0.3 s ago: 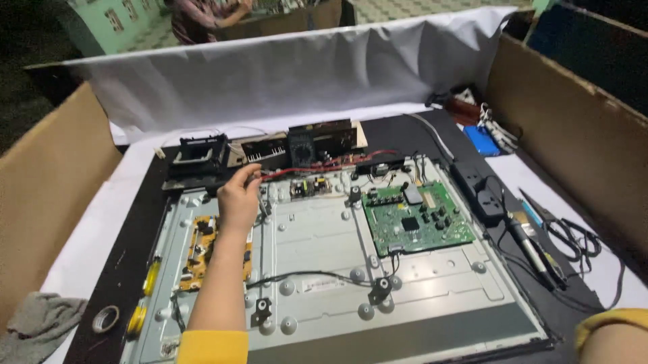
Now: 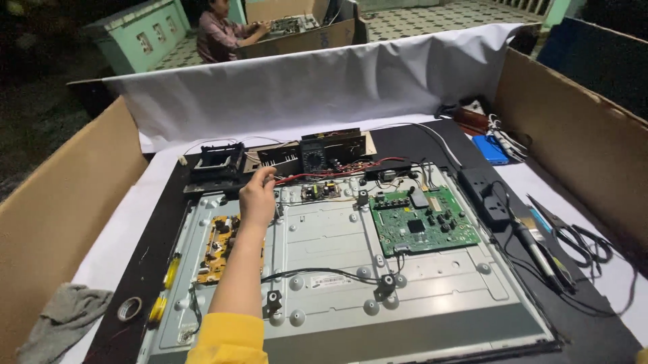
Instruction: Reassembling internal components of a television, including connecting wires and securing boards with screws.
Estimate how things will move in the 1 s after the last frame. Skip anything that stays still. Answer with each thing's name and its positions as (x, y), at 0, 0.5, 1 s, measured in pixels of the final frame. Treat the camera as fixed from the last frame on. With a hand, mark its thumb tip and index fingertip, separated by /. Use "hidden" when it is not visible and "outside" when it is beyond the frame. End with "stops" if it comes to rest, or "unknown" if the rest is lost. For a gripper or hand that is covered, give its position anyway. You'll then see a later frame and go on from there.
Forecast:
small thin screwdriver: hidden (260, 183) (219, 218)
left hand: (271, 183)/(274, 170) (264, 186)/(269, 181) (235, 212)/(222, 202)

